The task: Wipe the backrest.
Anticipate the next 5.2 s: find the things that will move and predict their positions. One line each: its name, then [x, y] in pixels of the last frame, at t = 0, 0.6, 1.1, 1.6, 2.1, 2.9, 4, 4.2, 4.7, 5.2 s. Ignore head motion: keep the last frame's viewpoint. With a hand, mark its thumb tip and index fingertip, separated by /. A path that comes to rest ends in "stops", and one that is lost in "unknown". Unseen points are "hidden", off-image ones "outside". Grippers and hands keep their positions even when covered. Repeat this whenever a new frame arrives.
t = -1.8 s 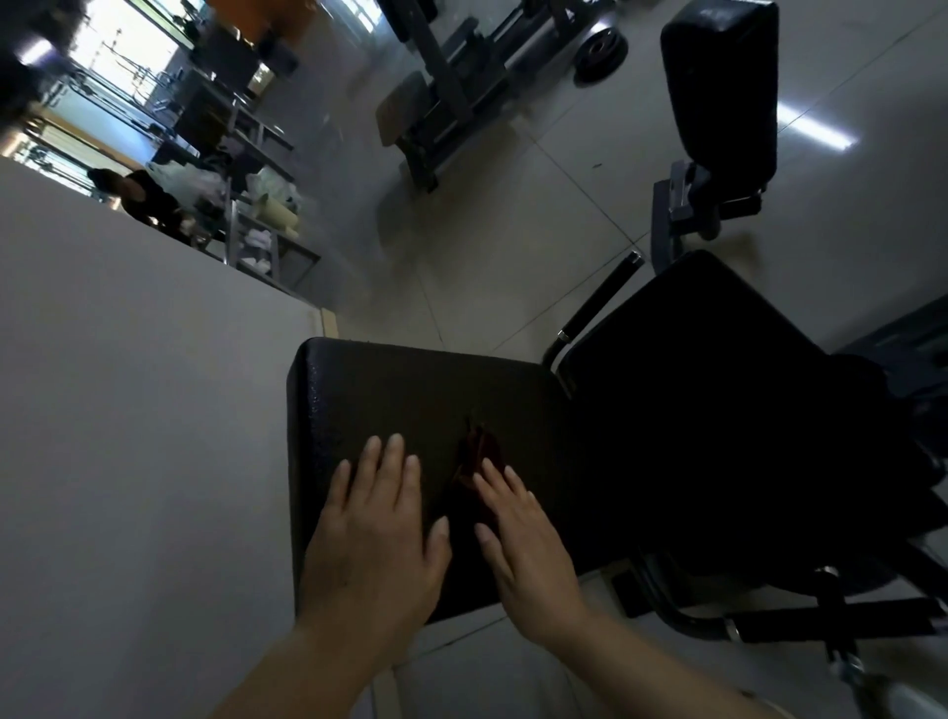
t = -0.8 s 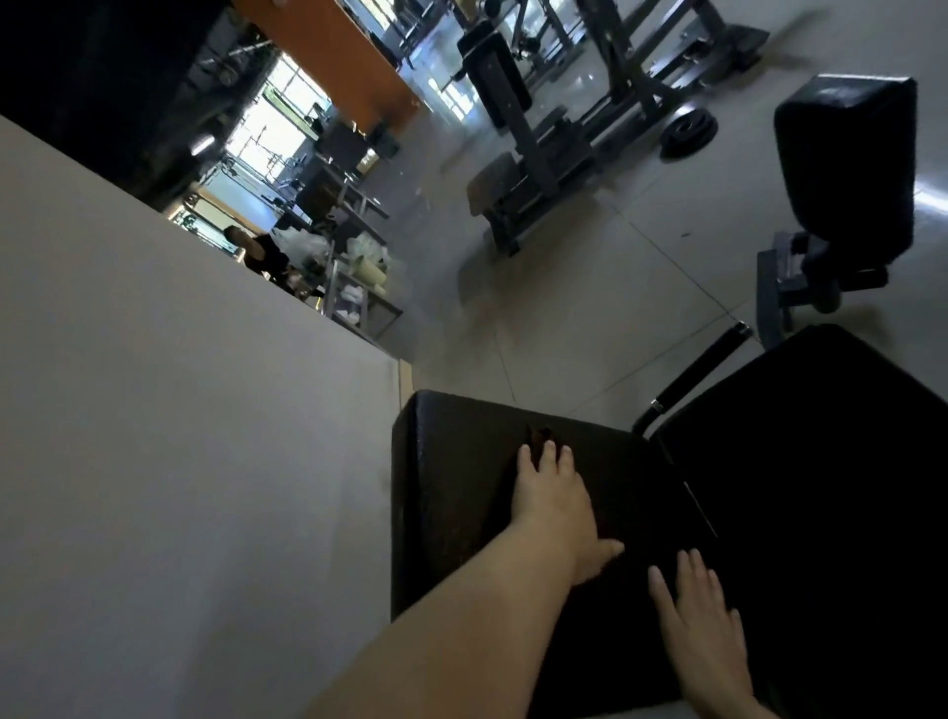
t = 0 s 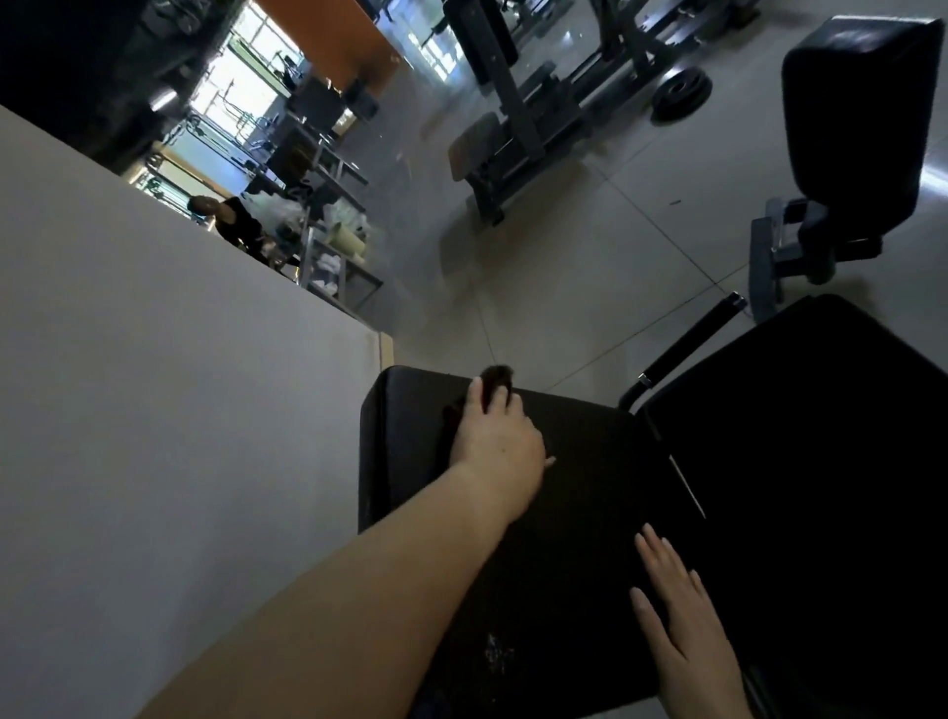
dark brown cleaning cloth: [480, 415] [494, 412] [490, 415] [381, 456] [405, 493] [525, 524] [394, 636] [579, 581] [400, 578] [425, 557]
left hand: [545, 447]/[520, 409] [560, 440]/[531, 386] [558, 427]/[528, 378] [479, 454]/[437, 396] [526, 517]/[424, 449] [603, 551]/[563, 482] [515, 661]/[461, 602] [657, 615]/[632, 538] [507, 591]/[471, 527] [520, 585]/[507, 502]
right hand: [623, 577]/[635, 521] [659, 598]/[639, 544] [624, 607]/[620, 529] [633, 599]/[644, 531] [649, 616]/[643, 548] [664, 622]/[644, 550] [668, 613]/[660, 547] [672, 614]/[659, 550] [668, 611]/[659, 550] [665, 609]/[654, 544]

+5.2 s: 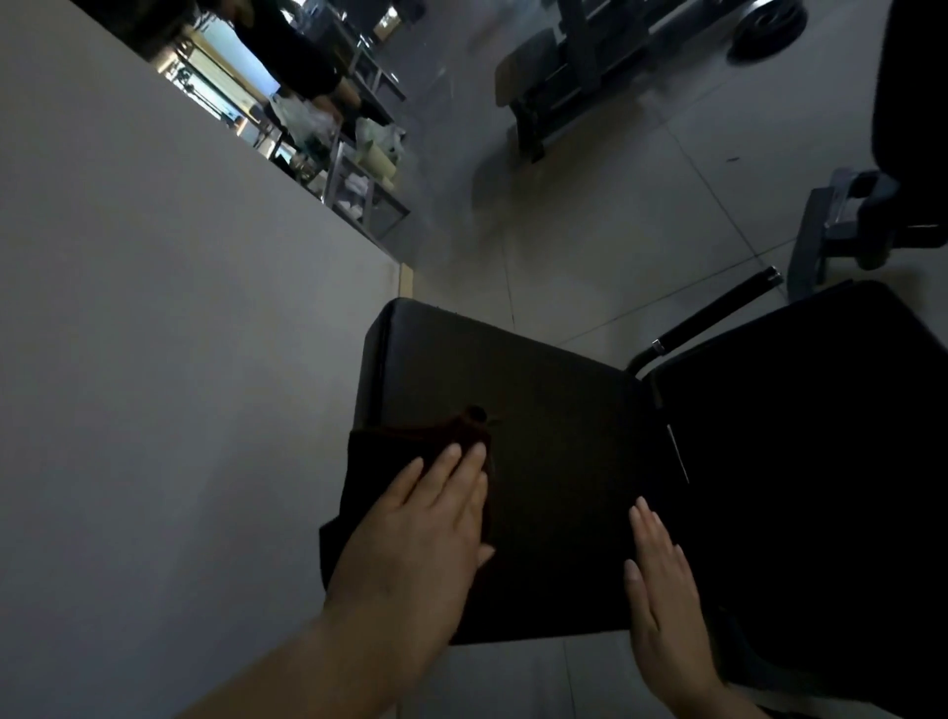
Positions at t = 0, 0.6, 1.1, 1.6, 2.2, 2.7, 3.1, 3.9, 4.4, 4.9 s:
dark brown cleaning cloth: [407, 482] [389, 460] [387, 530] [414, 534] [491, 520] [478, 476] [389, 496] [503, 522] [544, 520] [485, 537]
left hand: [493, 520]/[493, 444] [451, 496]/[420, 454] [475, 583]/[445, 516] [501, 584]/[487, 486] [558, 576]/[541, 491] [565, 490]/[540, 417] [477, 531]/[425, 478] [573, 558]/[542, 474] [621, 540]/[591, 469] [574, 565]/[533, 481]
right hand: [628, 561]/[631, 503] [631, 565]/[634, 503] [630, 563]/[633, 507] [636, 564]/[643, 508] [637, 562]/[643, 509] [636, 563]/[641, 510] [637, 563]/[641, 509] [655, 568]/[665, 517] [652, 560]/[665, 518] [638, 599]/[670, 537]

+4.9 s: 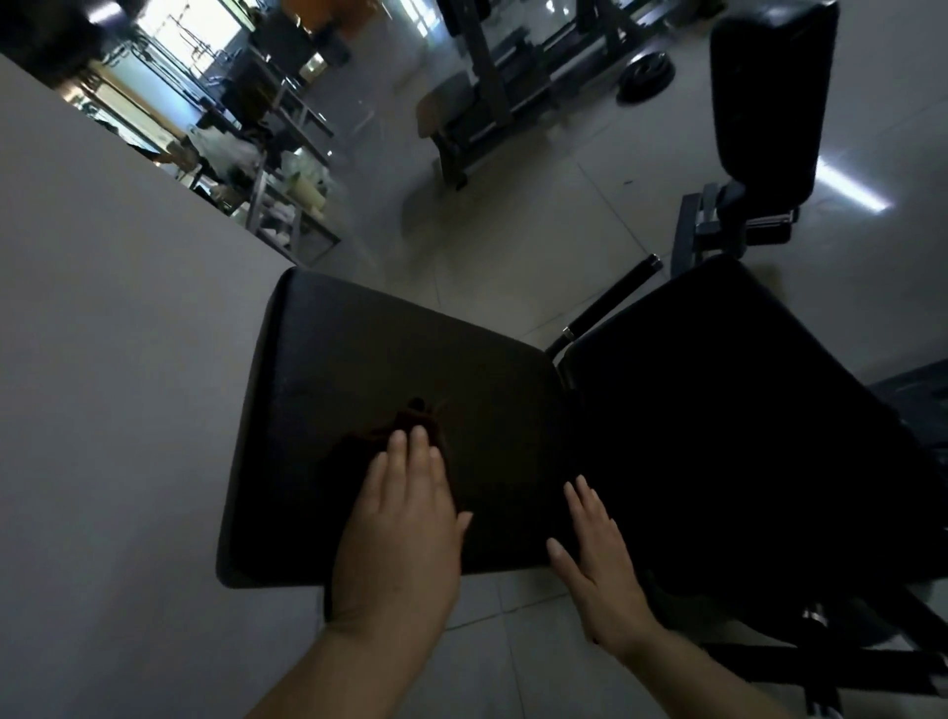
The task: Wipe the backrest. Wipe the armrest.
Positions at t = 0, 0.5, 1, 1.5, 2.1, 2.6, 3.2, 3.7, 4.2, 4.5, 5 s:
dark brown cleaning cloth: [382, 474] [469, 486] [475, 471] [660, 574] outside hidden hidden hidden outside outside outside
left hand: [470, 491]/[428, 418] [539, 493]/[507, 435] [513, 500]/[510, 445] [626, 533]/[642, 486] outside unknown
right hand: [542, 535]/[570, 479] [574, 523]/[569, 483] [613, 564]/[610, 535] [702, 441]/[605, 457] outside unknown

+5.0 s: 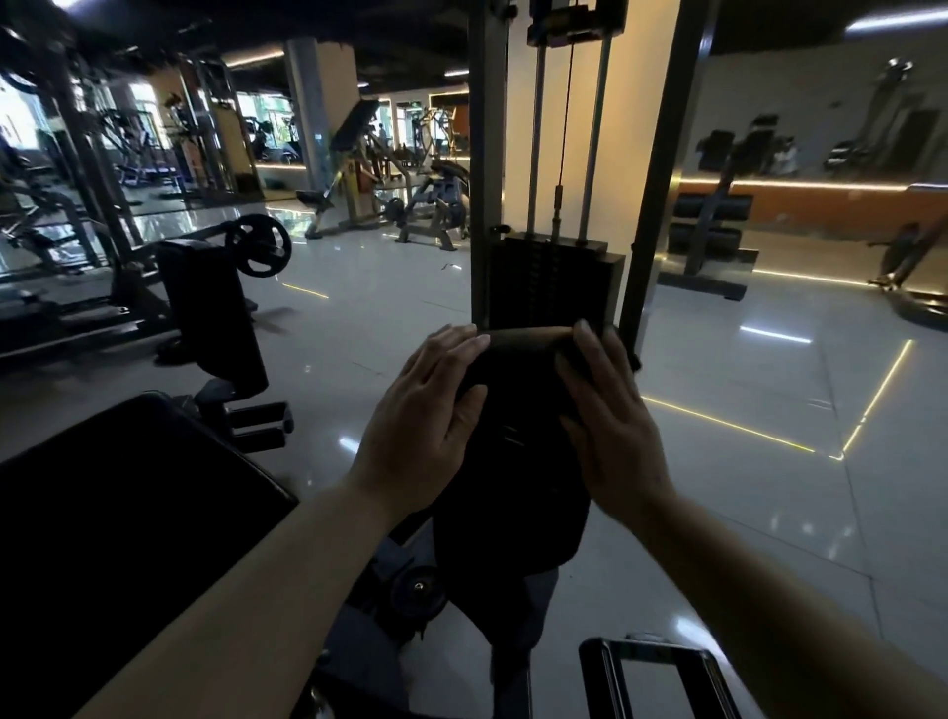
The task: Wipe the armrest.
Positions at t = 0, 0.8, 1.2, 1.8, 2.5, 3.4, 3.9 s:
dark brown cleaning cloth: [570, 422] [571, 507] [576, 452] [583, 499] [584, 513] [584, 424] [578, 391]
left hand: [481, 380]/[482, 339] [494, 402]/[460, 331] [503, 421]/[473, 346] [505, 440]/[481, 368] [507, 433]/[468, 351] [504, 436]/[467, 358] [505, 432]/[460, 359]
right hand: [561, 401]/[565, 339] [549, 522]/[555, 468] [546, 445]/[575, 389] [536, 497]/[559, 450] [544, 511]/[577, 460] [547, 410]/[579, 352] [552, 386]/[575, 323]

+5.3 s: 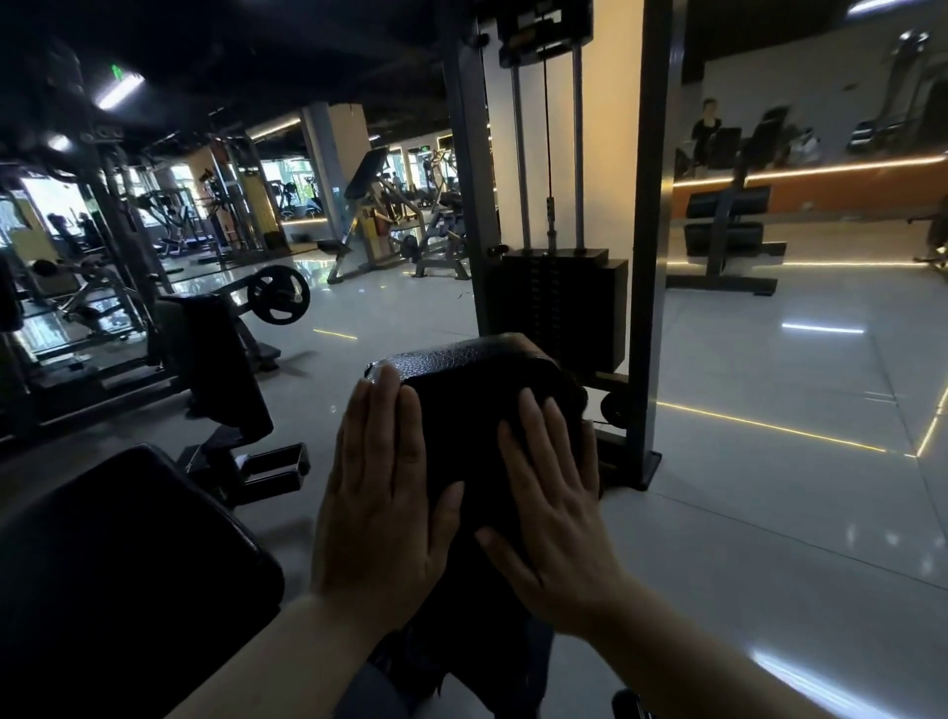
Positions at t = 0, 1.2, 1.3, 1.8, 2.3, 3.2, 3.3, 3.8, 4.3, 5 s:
dark brown cleaning cloth: [536, 452] [366, 514] [304, 486] [394, 406] [412, 569] [403, 415] [413, 535] [396, 432] [391, 400] [407, 509]
left hand: [456, 461]/[402, 381] [393, 531]/[362, 455] [334, 524]/[283, 445] [426, 430]/[401, 366] [475, 565]/[488, 511] [468, 455]/[433, 385] [474, 539]/[452, 475] [461, 480]/[436, 414] [447, 425]/[411, 359] [480, 515]/[456, 453]
right hand: [479, 506]/[504, 407] [498, 462]/[478, 402] [511, 400]/[525, 329] [500, 407]/[505, 342] [530, 383]/[505, 347] [503, 413]/[528, 334] [505, 416]/[532, 333] [504, 429]/[523, 361] [510, 419]/[516, 352] [518, 415]/[516, 356]

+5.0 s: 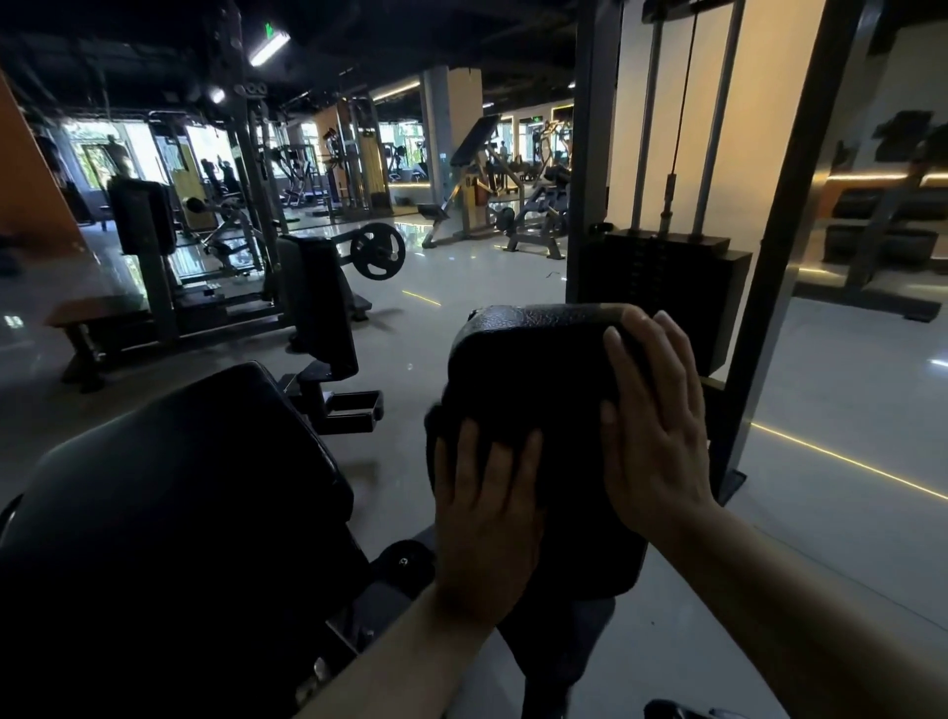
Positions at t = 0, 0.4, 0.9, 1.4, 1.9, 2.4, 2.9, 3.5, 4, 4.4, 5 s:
dark brown cleaning cloth: [477, 460] [477, 531] [482, 557] [505, 569] [481, 504] [474, 377] [478, 342] [467, 415] [472, 494] [455, 380] [478, 327]
left hand: [548, 482]/[534, 415] [590, 557]/[547, 484] [533, 563]/[565, 524] [569, 580]/[581, 521] [572, 518]/[551, 450] [568, 409]/[529, 321] [541, 371]/[492, 289] [542, 428]/[472, 352] [534, 516]/[477, 456] [481, 381]/[431, 327] [520, 331]/[478, 262]

